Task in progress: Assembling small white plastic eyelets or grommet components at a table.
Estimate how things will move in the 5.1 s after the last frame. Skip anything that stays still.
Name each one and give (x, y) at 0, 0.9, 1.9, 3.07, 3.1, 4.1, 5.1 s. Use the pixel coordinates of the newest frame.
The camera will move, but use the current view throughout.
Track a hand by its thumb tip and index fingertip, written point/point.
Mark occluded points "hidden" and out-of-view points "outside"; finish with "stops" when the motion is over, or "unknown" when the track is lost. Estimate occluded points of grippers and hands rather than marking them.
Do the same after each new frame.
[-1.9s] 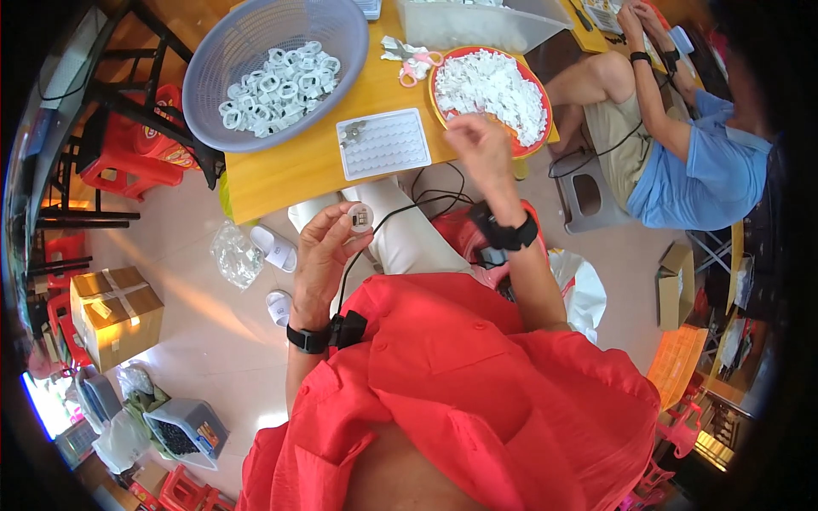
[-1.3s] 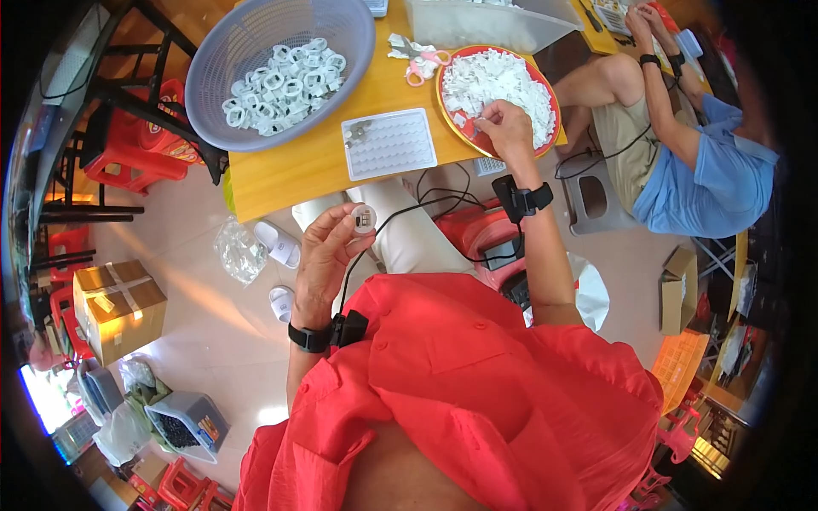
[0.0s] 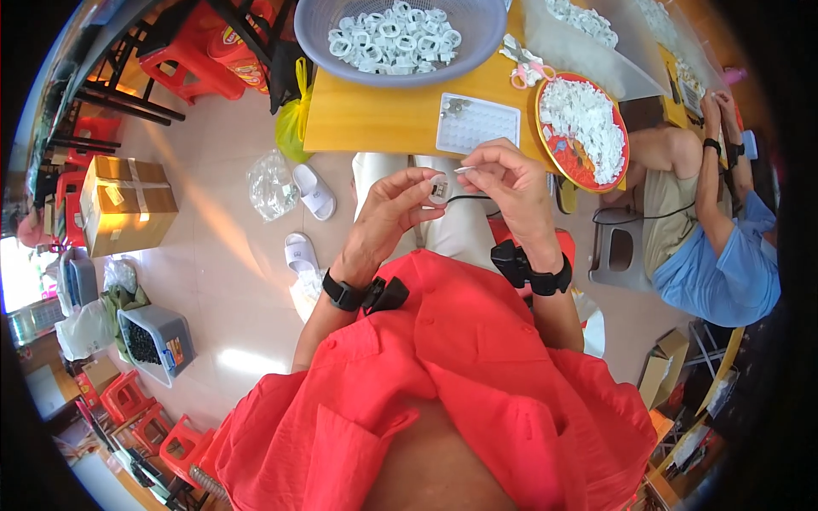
small flat white plastic cover: (463, 169) (444, 188) (441, 183) (438, 183) (440, 182) (448, 181) (434, 178)
right hand: (471, 173)/(467, 164) (450, 190)/(453, 182) (448, 189)/(450, 184) (442, 184)/(447, 182) (445, 183)/(449, 181) (452, 194)/(449, 177) (440, 188)/(442, 175)

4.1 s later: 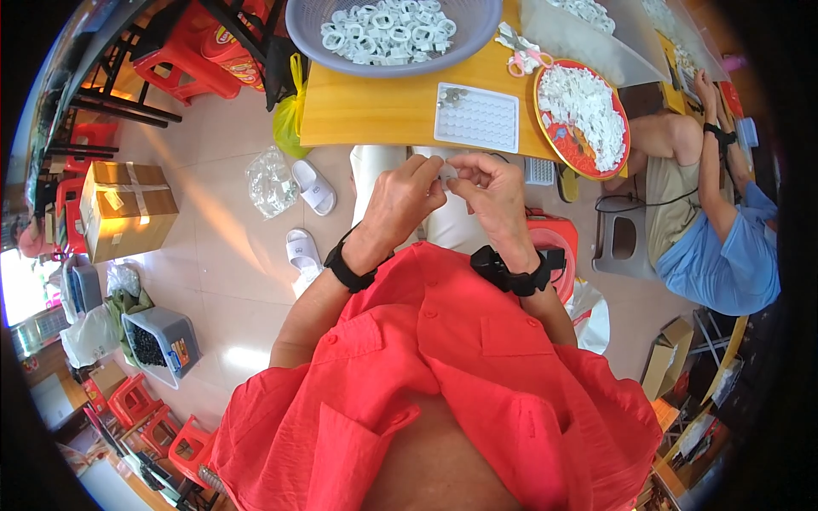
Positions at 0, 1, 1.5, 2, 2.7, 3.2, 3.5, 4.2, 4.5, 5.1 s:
round white plastic housing: (446, 174) (432, 170) (503, 122) hidden hidden hidden hidden hidden hidden hidden
small flat white plastic cover: (447, 171) (432, 168) (503, 120) hidden hidden hidden hidden hidden hidden hidden
round white plastic housing: hidden hidden hidden hidden hidden (417, 42) (414, 35) (410, 151) (407, 137) (403, 135)
left hand: (432, 184)/(439, 165) (424, 174)/(429, 160) (403, 139)/(400, 128) (405, 111)/(400, 114) (408, 112)/(402, 115) (408, 112)/(403, 117) (407, 113)/(402, 116) (415, 161)/(413, 144) (409, 142)/(403, 132) (406, 139)/(399, 132)
right hand: (451, 183)/(449, 166) (439, 178)/(440, 165) (511, 129)/(513, 114) (511, 19)/(508, 9) (431, 74)/(430, 61) (418, 40)/(422, 40) (421, 22)/(414, 27) (421, 129)/(422, 132) (391, 50)/(388, 51) (477, 32)/(474, 29)

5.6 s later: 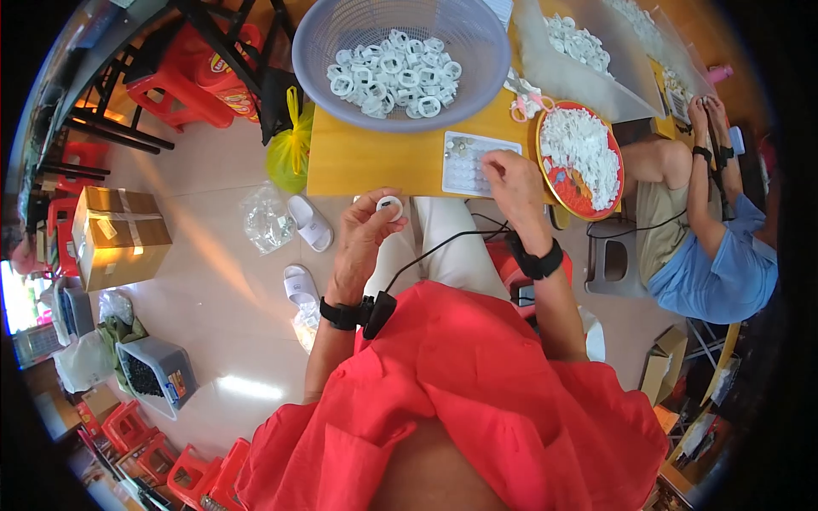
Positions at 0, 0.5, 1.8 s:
round white plastic housing: (390, 208) (413, 213) (440, 215)
left hand: (392, 208)/(395, 196) (392, 202)/(418, 195) (429, 225)/(432, 199)
right hand: (488, 166)/(487, 163) (464, 153)/(468, 152) (457, 233)/(455, 215)

